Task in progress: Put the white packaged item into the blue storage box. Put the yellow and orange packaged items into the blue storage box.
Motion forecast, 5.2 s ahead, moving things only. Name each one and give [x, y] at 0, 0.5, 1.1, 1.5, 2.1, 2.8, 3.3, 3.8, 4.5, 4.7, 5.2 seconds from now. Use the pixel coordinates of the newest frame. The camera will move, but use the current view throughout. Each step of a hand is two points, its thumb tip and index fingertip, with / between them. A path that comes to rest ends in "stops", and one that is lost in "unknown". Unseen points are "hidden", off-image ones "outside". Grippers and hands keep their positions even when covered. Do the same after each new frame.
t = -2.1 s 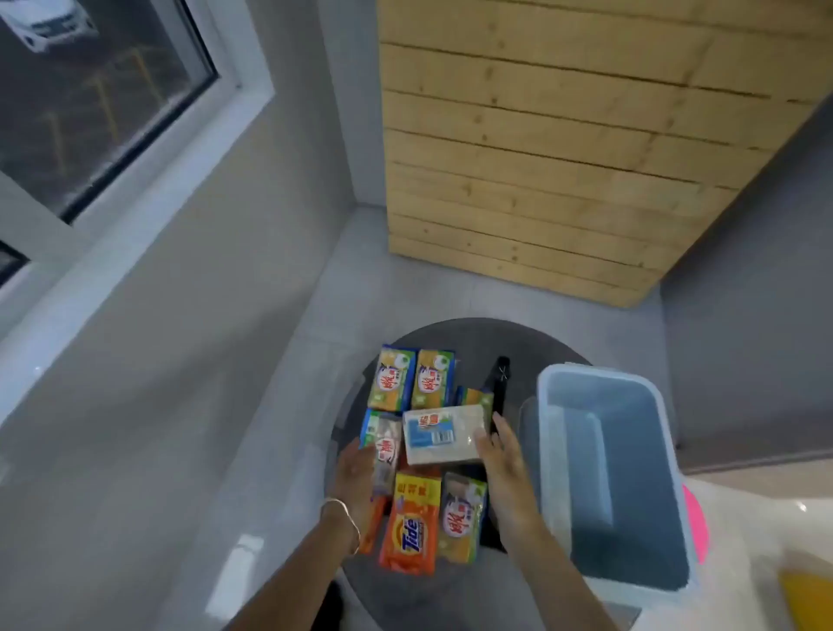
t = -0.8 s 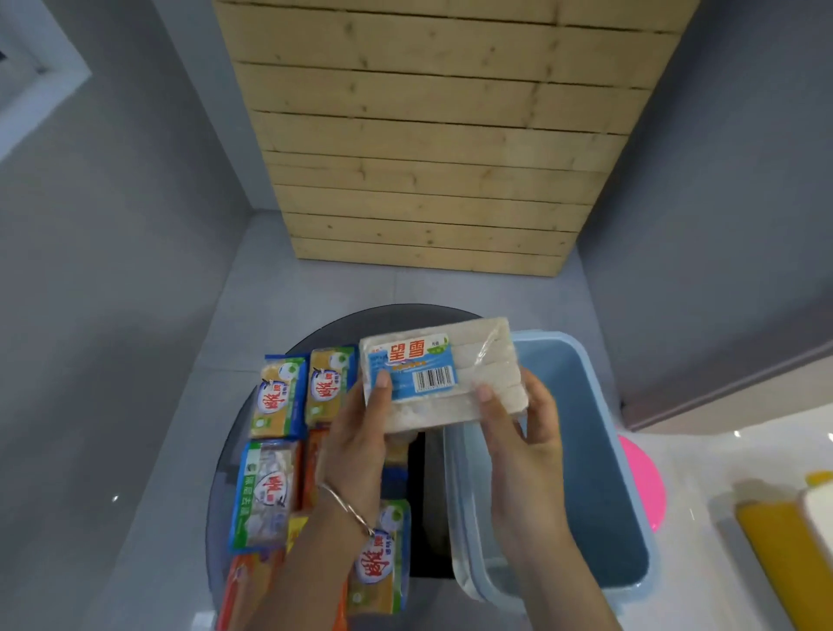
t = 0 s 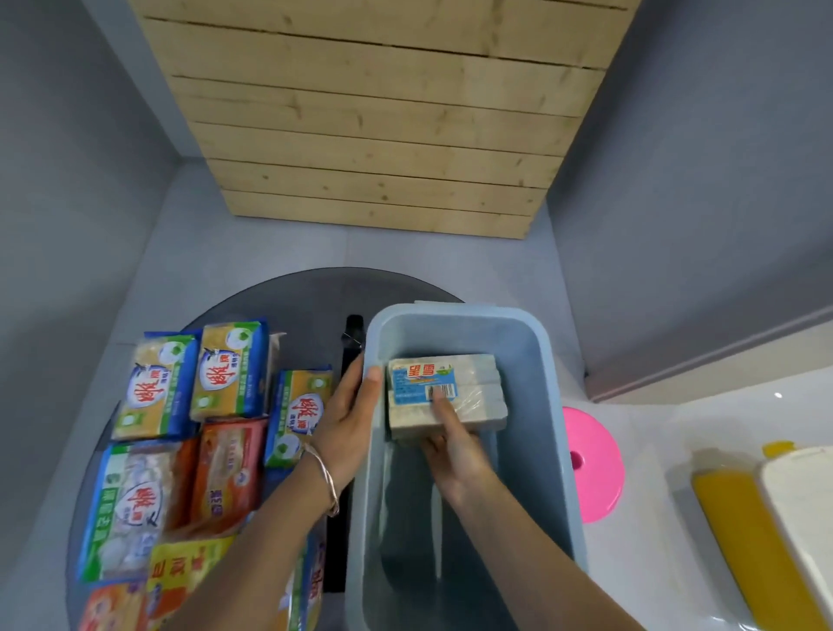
yellow soap pack with green and blue edges: [305, 583] [305, 583] [305, 583] [305, 583] [275, 565] [292, 564] [205, 593] [408, 499] [419, 514] [414, 509] [416, 524]
left hand: [379, 368]/[392, 356] [380, 364]/[397, 352] [249, 493]/[257, 447] [215, 579]/[187, 509] [226, 574]/[190, 509] [224, 574]/[197, 506] [158, 553]/[182, 469] [364, 436]/[366, 370] [375, 452]/[378, 439] [375, 448]/[380, 447] [277, 472]/[303, 443]
right hand: [429, 397]/[426, 389] [433, 381]/[417, 407] [376, 455]/[328, 463] [270, 581]/[320, 539] [249, 574]/[295, 540] [309, 558]/[309, 546] [254, 563]/[229, 563] [392, 466]/[408, 407] [411, 501]/[421, 487] [413, 504]/[422, 493] [398, 466]/[405, 428]

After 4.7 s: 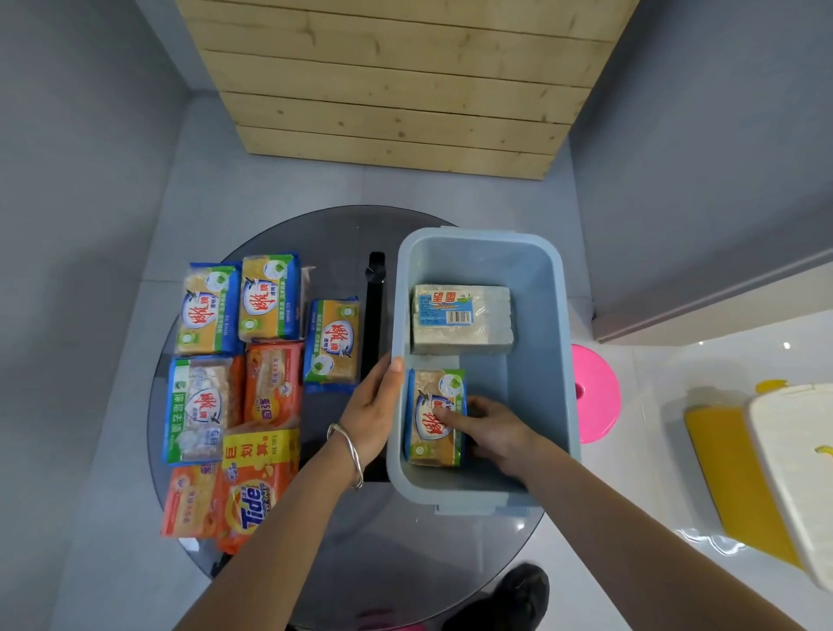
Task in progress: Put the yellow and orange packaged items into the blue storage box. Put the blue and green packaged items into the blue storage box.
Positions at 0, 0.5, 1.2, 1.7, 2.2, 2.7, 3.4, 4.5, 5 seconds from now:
orange Tide soap pack: [256, 487] [256, 487] [250, 486] [338, 377] [508, 372] [504, 416] [494, 420] stops
pale soap pack with green and blue stripe: [202, 409] [202, 409] [202, 409] [202, 409] [202, 409] [202, 409] [202, 409] [199, 408] [219, 374]
left hand: [403, 362]/[408, 360] [324, 375]/[342, 357] [228, 471]/[235, 441] [355, 343]/[328, 281] [523, 345]/[498, 308] [521, 390]/[498, 371] [503, 400]/[480, 392] [185, 409]/[182, 396] [192, 388]/[177, 367]
right hand: [433, 412]/[441, 405] [427, 370]/[432, 341] [248, 462]/[264, 438] [403, 343]/[362, 332] [575, 358]/[576, 326] [560, 366]/[552, 341] [557, 367]/[541, 358] [207, 416]/[200, 400] [229, 395]/[233, 401]

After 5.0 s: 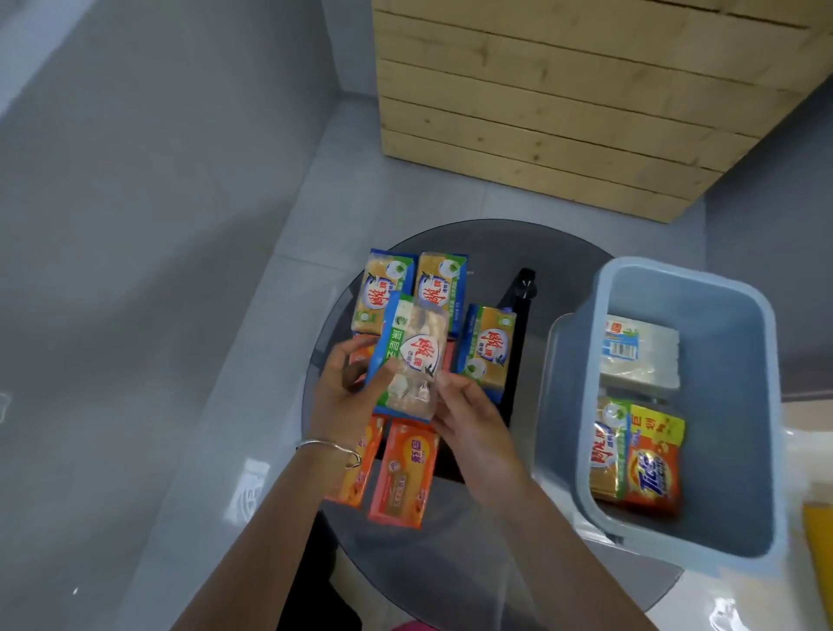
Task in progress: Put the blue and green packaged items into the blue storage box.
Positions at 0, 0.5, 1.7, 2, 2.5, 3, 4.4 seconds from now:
pale soap pack with green and blue stripe: [411, 356] [659, 341] [600, 389] [608, 388] [637, 388] stops
yellow soap pack with blue and green wrapper: [383, 289] [383, 289] [383, 289] [383, 289] [383, 289] [387, 292] [368, 306]
yellow soap pack with blue and green wrapper: [440, 288] [440, 288] [440, 288] [440, 288] [440, 288] [438, 292] [417, 303]
left hand: [394, 364]/[380, 342] [637, 345]/[631, 324] [601, 361]/[572, 341] [595, 362]/[569, 342] [552, 341]/[515, 322] [381, 281]/[353, 270] [388, 304]/[363, 283]
right hand: [433, 378]/[424, 384] [701, 338]/[668, 336] [589, 382]/[593, 371] [606, 384]/[619, 379] [654, 334]/[654, 327] [442, 294]/[456, 281] [410, 304]/[432, 282]

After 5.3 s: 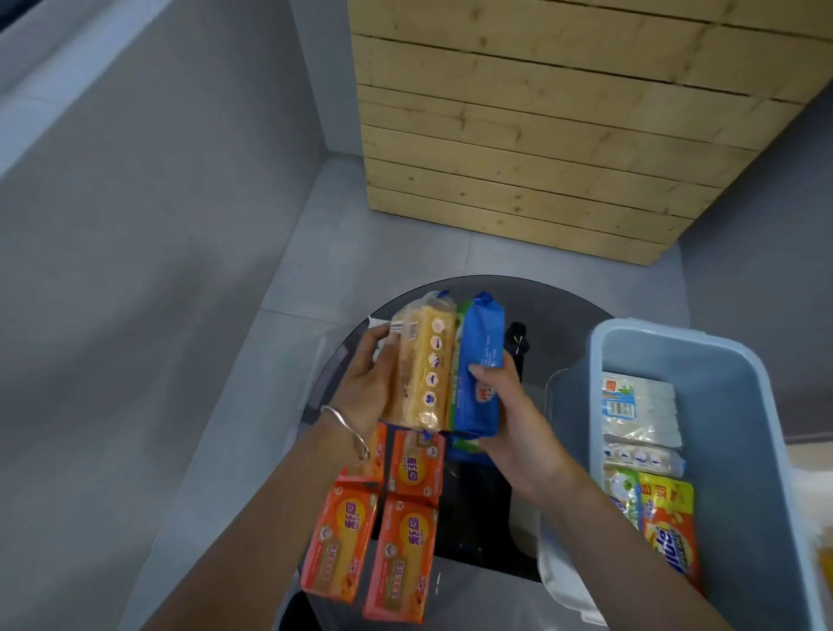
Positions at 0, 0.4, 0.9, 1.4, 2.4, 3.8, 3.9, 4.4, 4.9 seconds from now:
yellow soap pack with blue and green wrapper: [423, 364] [583, 365] [602, 428] [587, 450] [698, 541] [690, 544] stops
yellow soap pack with blue and green wrapper: [478, 366] [675, 389] [734, 530] [630, 525] [632, 537] stops
yellow soap pack with blue and green wrapper: [466, 449] [466, 449] [466, 449] [466, 449] [466, 449] [481, 407] [472, 407] [470, 417] [710, 450]
orange soap pack: [368, 457] [368, 457] [368, 457] [368, 457] [368, 457] [365, 429] [372, 430] [370, 431] [566, 423]
left hand: [394, 332]/[408, 327] [607, 349]/[560, 307] [613, 403]/[602, 402] [591, 412]/[558, 376] [708, 496]/[672, 463] [383, 430]/[340, 415] [376, 433]/[353, 423] [373, 412]/[359, 411] [553, 392]/[532, 343]
right hand: [461, 368]/[460, 337] [667, 378]/[619, 352] [709, 487]/[690, 469] [623, 483]/[623, 465] [792, 504]/[791, 460] [463, 406]/[488, 411] [460, 407]/[485, 412] [460, 409]/[480, 402] [729, 463]/[721, 374]

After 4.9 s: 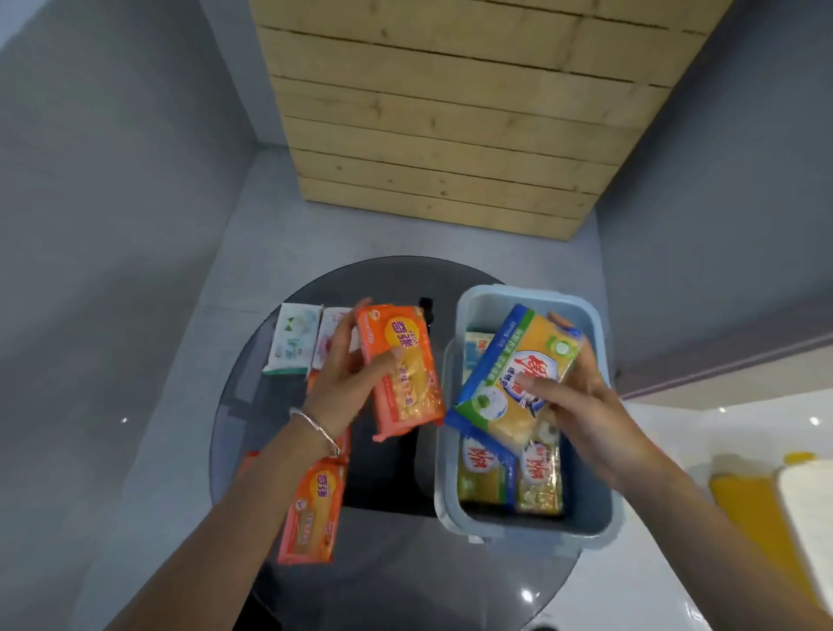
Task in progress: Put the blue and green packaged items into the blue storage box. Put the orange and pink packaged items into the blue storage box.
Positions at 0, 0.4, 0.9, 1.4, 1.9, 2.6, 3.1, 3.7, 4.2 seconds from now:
yellow soap pack with blue and green wrapper: [517, 380] [575, 467] [565, 466] [562, 471] stops
orange soap pack: [400, 368] [512, 436] [497, 461] stops
orange soap pack: [263, 500] [263, 500] [263, 500] [263, 500] [263, 500] [244, 517] [264, 481] [436, 376] [527, 369]
orange soap pack: [312, 513] [312, 513] [312, 513] [312, 513] [312, 513] [299, 518] [316, 479] [460, 402] [534, 343]
left hand: [401, 346]/[382, 307] [526, 407]/[501, 388] [499, 424]/[489, 398] [504, 417]/[506, 400] [337, 412]/[336, 388] [252, 504]/[243, 500] [259, 451]/[269, 461] [458, 374]/[449, 372] [467, 315]/[450, 305]
right hand: [519, 386]/[531, 321] [566, 450]/[575, 429] [552, 433]/[546, 406] [547, 438]/[539, 412] [405, 426]/[396, 406] [301, 506]/[320, 495] [336, 460]/[339, 453] [489, 389]/[483, 362] [541, 339]/[526, 347]

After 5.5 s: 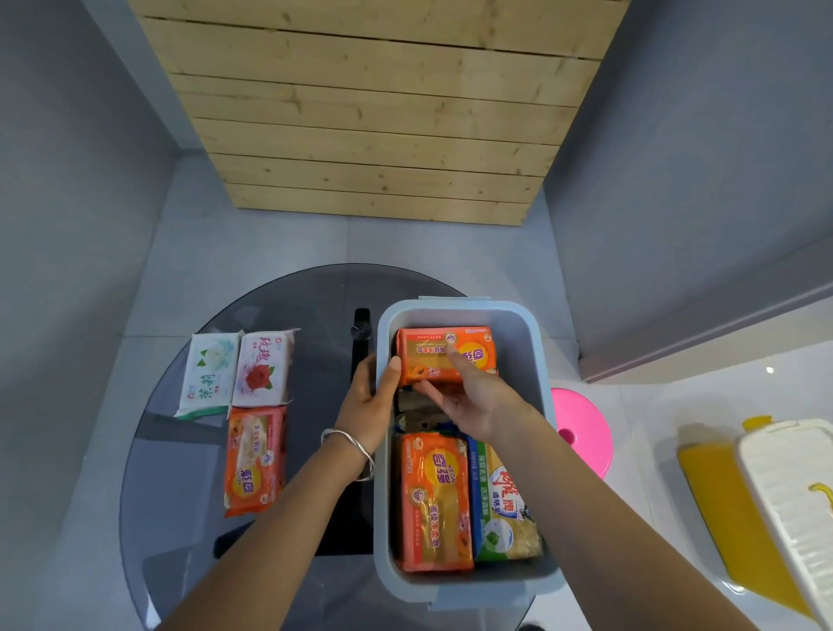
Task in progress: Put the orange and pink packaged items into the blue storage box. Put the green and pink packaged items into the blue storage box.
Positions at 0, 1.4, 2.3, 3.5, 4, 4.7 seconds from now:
orange soap pack with pink sides: [255, 459] [227, 437] [446, 409] [450, 395] stops
left hand: [395, 358]/[392, 349] [209, 456]/[209, 407] [390, 405]/[373, 363] [416, 385]/[377, 349] [232, 390]/[211, 381] [198, 378]/[198, 383]
right hand: [438, 347]/[439, 360] [247, 446]/[266, 424] [470, 407]/[453, 368] [455, 396]/[458, 362] [267, 374]/[281, 363] [239, 378]/[268, 372]

